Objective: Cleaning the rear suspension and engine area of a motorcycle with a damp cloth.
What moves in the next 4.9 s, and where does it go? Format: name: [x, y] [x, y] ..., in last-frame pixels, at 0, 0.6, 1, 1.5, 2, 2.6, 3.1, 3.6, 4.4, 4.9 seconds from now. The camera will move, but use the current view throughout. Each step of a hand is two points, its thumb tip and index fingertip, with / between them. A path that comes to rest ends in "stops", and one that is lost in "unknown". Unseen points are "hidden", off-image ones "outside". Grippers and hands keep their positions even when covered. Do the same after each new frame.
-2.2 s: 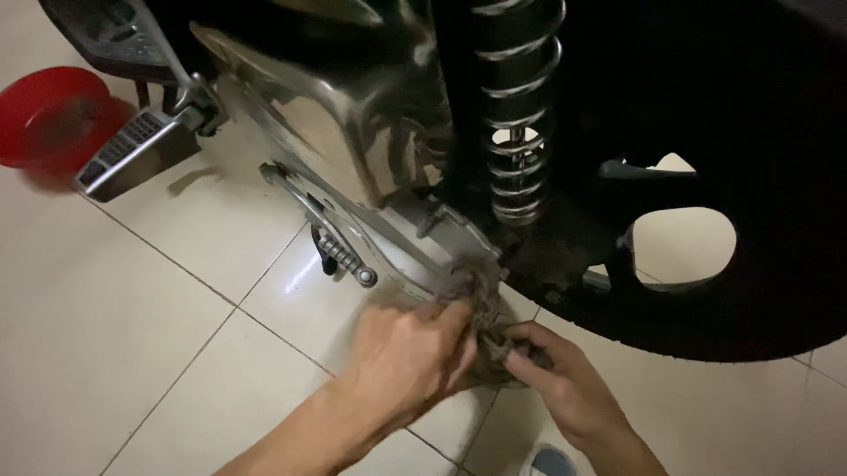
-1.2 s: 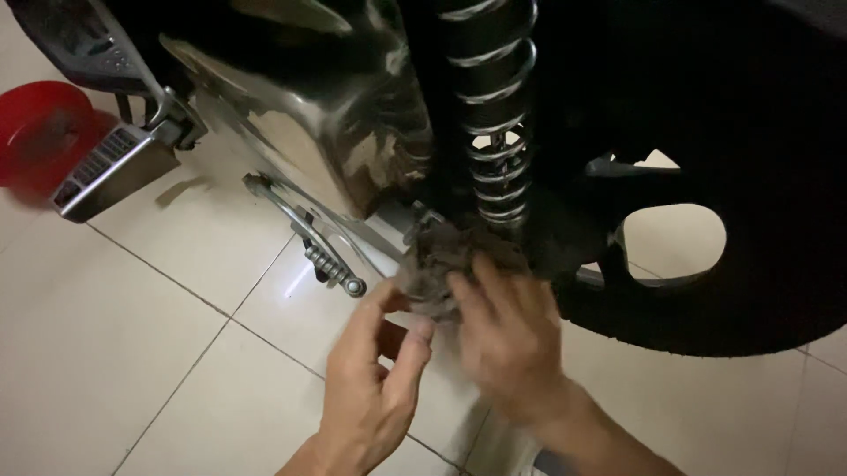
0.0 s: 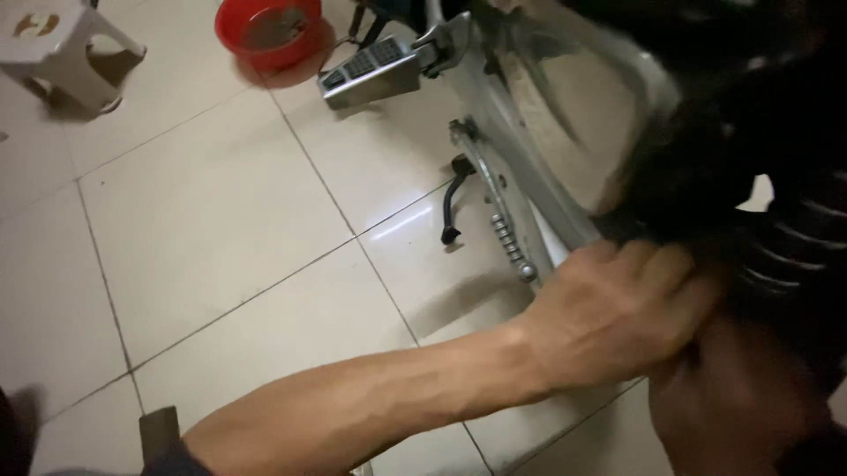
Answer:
gray-brown cleaning cloth: [708, 278] [661, 330] [633, 362] [670, 374] [610, 386] [615, 368] [609, 399] [608, 400] [617, 402] [614, 397]
left hand: [681, 290]/[683, 301] [677, 291]/[684, 289] [583, 391]/[587, 383] [611, 393]/[612, 380] [574, 452]/[564, 435] [599, 342]/[607, 327] [633, 315]/[585, 284] [629, 314]/[586, 288] [617, 313]/[585, 293] [619, 310]/[579, 291]
right hand: [682, 310]/[705, 333] [589, 306]/[627, 323] [619, 411]/[625, 391] [695, 405]/[692, 371] [634, 429]/[624, 378] [617, 401]/[624, 363] [620, 411]/[623, 384] [619, 413]/[621, 387] [622, 411]/[627, 387] [616, 405]/[623, 384]

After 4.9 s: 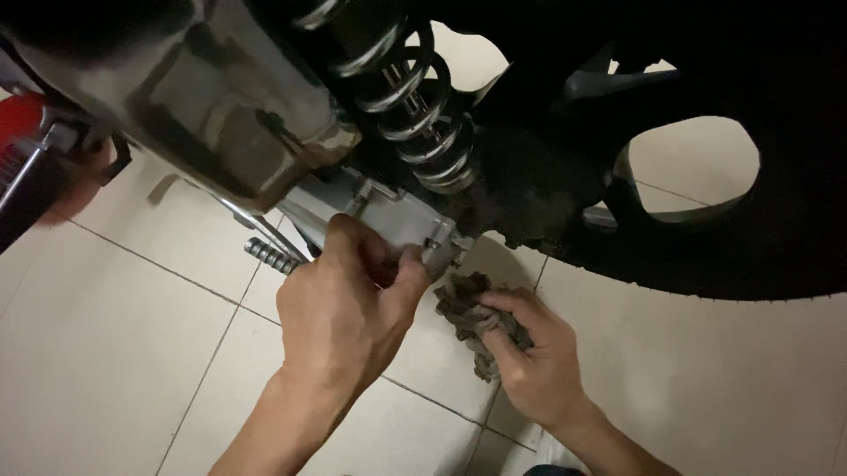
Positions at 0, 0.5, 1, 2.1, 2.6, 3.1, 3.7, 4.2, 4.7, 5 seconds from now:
gray-brown cleaning cloth: [480, 319] [482, 319] [485, 318] [435, 267] [442, 282] [468, 303] [447, 305] [474, 309] [493, 296] [480, 250]
left hand: [409, 256]/[370, 261] [410, 258]/[373, 264] [408, 257]/[377, 269] [407, 291]/[389, 284] [414, 304]/[410, 293] [425, 327]/[429, 333] [386, 323]/[406, 347] [444, 329]/[449, 328] [458, 337]/[464, 293] [472, 363]/[486, 331]
right hand: [485, 324]/[482, 303] [491, 328]/[486, 301] [489, 326]/[485, 297] [446, 252]/[425, 232] [469, 277]/[439, 266] [470, 301]/[488, 266] [457, 299]/[444, 280] [489, 335]/[493, 287] [509, 281]/[535, 255] [497, 259]/[500, 251]

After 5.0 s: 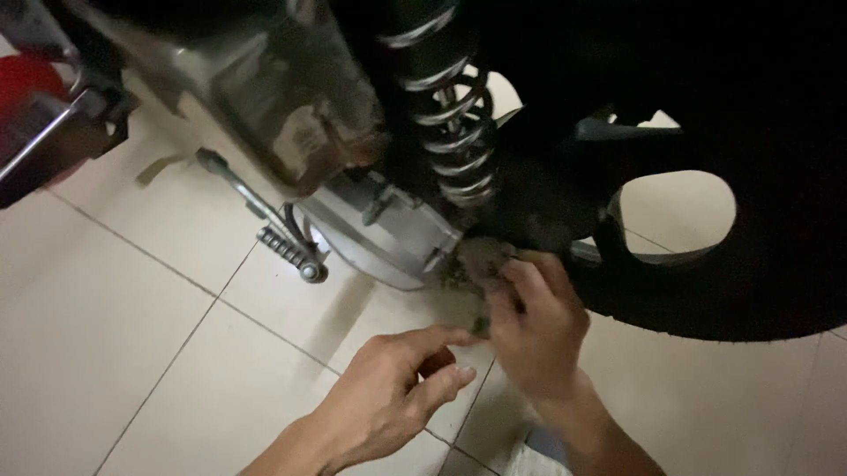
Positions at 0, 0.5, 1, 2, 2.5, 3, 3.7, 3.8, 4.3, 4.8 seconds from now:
gray-brown cleaning cloth: [482, 268] [465, 285] [475, 289] [509, 271] [475, 182] [507, 34] [468, 44] [421, 11] outside [472, 29]
left hand: [469, 374]/[482, 345] [472, 380]/[477, 366] [471, 373]/[474, 353] [450, 338]/[455, 336] [388, 267]/[408, 239] outside outside outside outside outside
right hand: [496, 278]/[500, 271] [504, 287]/[477, 270] [512, 270]/[512, 267] [547, 275]/[578, 249] [529, 160]/[550, 122] outside outside outside unknown

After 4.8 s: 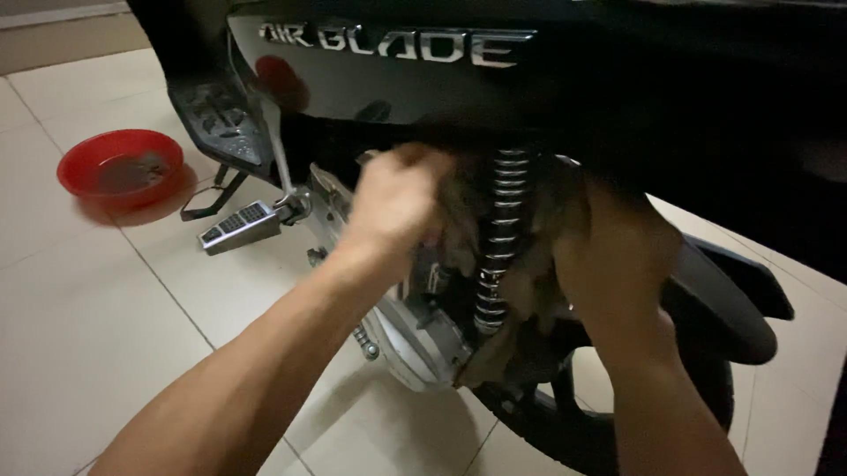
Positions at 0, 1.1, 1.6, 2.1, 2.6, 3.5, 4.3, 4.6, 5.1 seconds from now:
gray-brown cleaning cloth: [519, 258] [510, 275] [508, 255] [490, 247] [490, 250] [487, 265] [479, 251] [511, 257] [507, 274]
left hand: [448, 161]/[460, 175] [472, 165]/[484, 159] [442, 170]/[451, 169] [414, 178]/[431, 184] [437, 184]/[456, 186] [435, 236]/[456, 244] [395, 217]/[429, 202] [418, 185]/[445, 180] [442, 216]/[463, 213]
right hand: [580, 198]/[575, 194] [592, 206]/[576, 220] [609, 189]/[609, 210] [589, 185]/[588, 181] [595, 203]/[592, 207] [561, 183]/[562, 196] [571, 187]/[567, 185] [616, 211]/[619, 235] [579, 224]/[572, 204]

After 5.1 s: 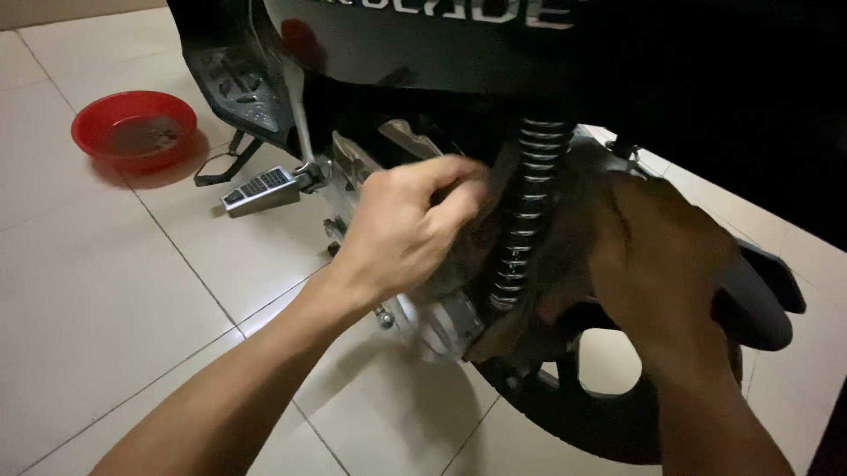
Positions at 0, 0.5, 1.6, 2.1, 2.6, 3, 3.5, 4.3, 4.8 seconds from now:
gray-brown cleaning cloth: [529, 251] [520, 251] [505, 221] [476, 242] [476, 242] [469, 240] [454, 231] [493, 265] [460, 255]
left hand: [471, 188]/[490, 188] [457, 185]/[466, 200] [490, 144]/[503, 162] [441, 193]/[458, 199] [425, 199]/[444, 188] [395, 157]/[411, 152] [393, 136]/[400, 125] [495, 236]/[505, 222] [416, 196]/[426, 182]
right hand: [606, 204]/[599, 185] [596, 221]/[593, 201] [630, 166]/[712, 105] [595, 174]/[590, 166] [627, 195]/[622, 180] [590, 188]/[584, 184] [578, 186]/[583, 183] [638, 187]/[632, 165] [575, 193]/[590, 176]

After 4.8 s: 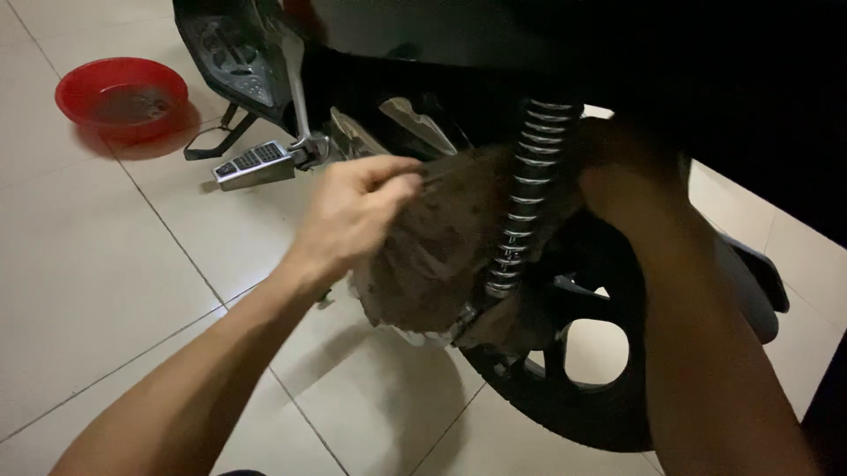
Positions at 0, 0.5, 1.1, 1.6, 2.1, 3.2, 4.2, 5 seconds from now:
gray-brown cleaning cloth: [457, 238] [536, 189] [561, 181] [539, 237] [520, 245] [476, 235] [471, 269] [538, 265]
left hand: [416, 173]/[426, 161] [540, 224]/[554, 226] [574, 237]/[596, 215] [451, 217]/[489, 189] [458, 196]/[470, 173] [428, 161]/[455, 150] [477, 189]/[507, 184] [472, 205]/[504, 176]
right hand: [573, 182]/[589, 166] [601, 175]/[606, 169] [637, 194]/[631, 179] [599, 201]/[595, 200] [587, 248]/[602, 241] [620, 168]/[623, 151] [550, 261]/[545, 272] [614, 247]/[619, 198]

